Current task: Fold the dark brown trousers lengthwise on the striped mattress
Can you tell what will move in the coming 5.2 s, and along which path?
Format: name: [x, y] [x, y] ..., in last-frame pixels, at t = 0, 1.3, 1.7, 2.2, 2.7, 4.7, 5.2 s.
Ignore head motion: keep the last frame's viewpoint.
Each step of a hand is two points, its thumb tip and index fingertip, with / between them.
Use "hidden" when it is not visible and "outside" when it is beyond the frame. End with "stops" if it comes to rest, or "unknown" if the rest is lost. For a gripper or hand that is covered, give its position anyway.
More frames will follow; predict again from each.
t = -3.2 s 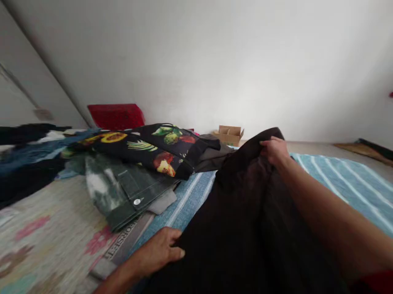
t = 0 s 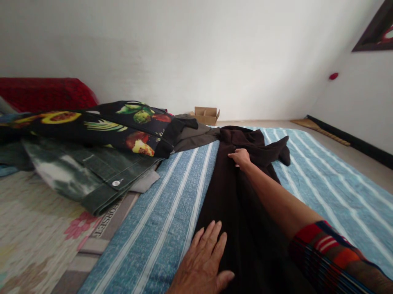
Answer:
dark brown garment (trousers): [243, 196] [251, 200] [255, 202] [254, 201] [248, 180] [244, 168] [245, 168]
left hand: [224, 275]/[228, 237] [238, 186]/[236, 172] [240, 184]/[233, 172] [240, 184]/[232, 174] [230, 159]/[230, 155] [231, 166]/[231, 159] [231, 165]/[231, 159]
right hand: [230, 154]/[232, 157] [267, 220]/[262, 215] [273, 291]/[264, 272] outside [254, 204]/[252, 210] [223, 129]/[228, 134] [225, 128]/[228, 128]

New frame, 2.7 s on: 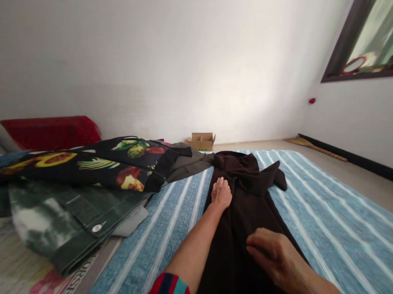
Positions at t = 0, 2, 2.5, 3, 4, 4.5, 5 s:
dark brown garment (trousers): [246, 214] [243, 197] [244, 197] [243, 197] [240, 204] [239, 201] [239, 199]
left hand: [227, 188]/[227, 184] [228, 195]/[229, 187] [228, 195]/[228, 188] [228, 196]/[229, 188] [231, 192]/[223, 184] stops
right hand: [251, 248]/[250, 256] [219, 156]/[224, 160] [220, 154]/[224, 154] [219, 157]/[221, 155] [216, 153]/[217, 152] [218, 154]/[220, 156] [218, 153]/[221, 153]

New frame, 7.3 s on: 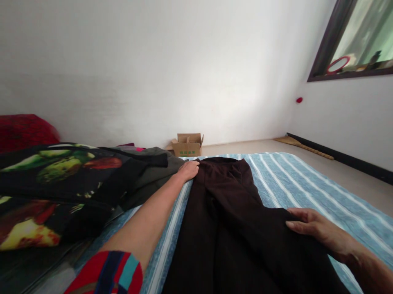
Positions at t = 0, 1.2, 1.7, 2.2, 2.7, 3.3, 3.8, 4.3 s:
dark brown garment (trousers): [236, 229] [237, 230] [236, 240] [244, 253] [237, 254] [228, 253] [232, 251] [235, 251]
left hand: [202, 169]/[201, 166] [213, 178]/[211, 173] [208, 189]/[209, 189] [217, 208]/[217, 201] [208, 207]/[211, 204] [209, 210]/[210, 208] [213, 204]/[213, 205] [213, 204]/[219, 199]

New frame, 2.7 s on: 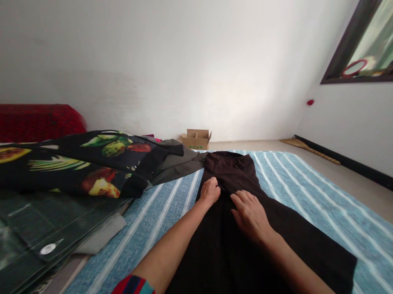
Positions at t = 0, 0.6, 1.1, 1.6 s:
right hand: [235, 208]/[230, 200] [225, 197]/[224, 197] [223, 200]/[220, 198] [222, 206]/[220, 204]

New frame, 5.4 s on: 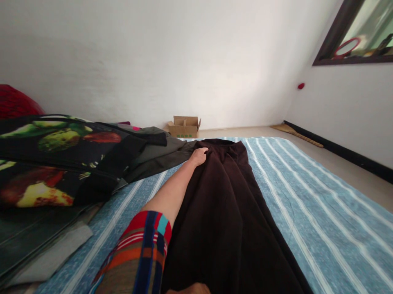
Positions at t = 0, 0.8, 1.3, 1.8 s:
dark brown garment (trousers): [221, 208] [225, 209] [235, 238] [243, 273]
left hand: [210, 153]/[210, 150] [224, 169]/[217, 161] [229, 216]/[220, 193] [230, 265]/[218, 228]

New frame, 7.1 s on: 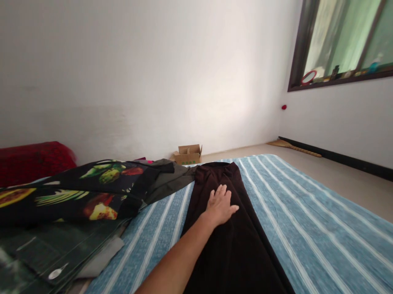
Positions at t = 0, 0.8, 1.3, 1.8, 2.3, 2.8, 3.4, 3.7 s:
dark brown garment (trousers): [226, 229] [220, 213] [218, 207] [220, 206] [221, 205] [223, 201] [221, 204] [221, 204]
left hand: [238, 207]/[231, 194] [237, 197]/[229, 187] [229, 193]/[229, 187] [235, 168]/[231, 165] [235, 160]/[233, 162] unknown

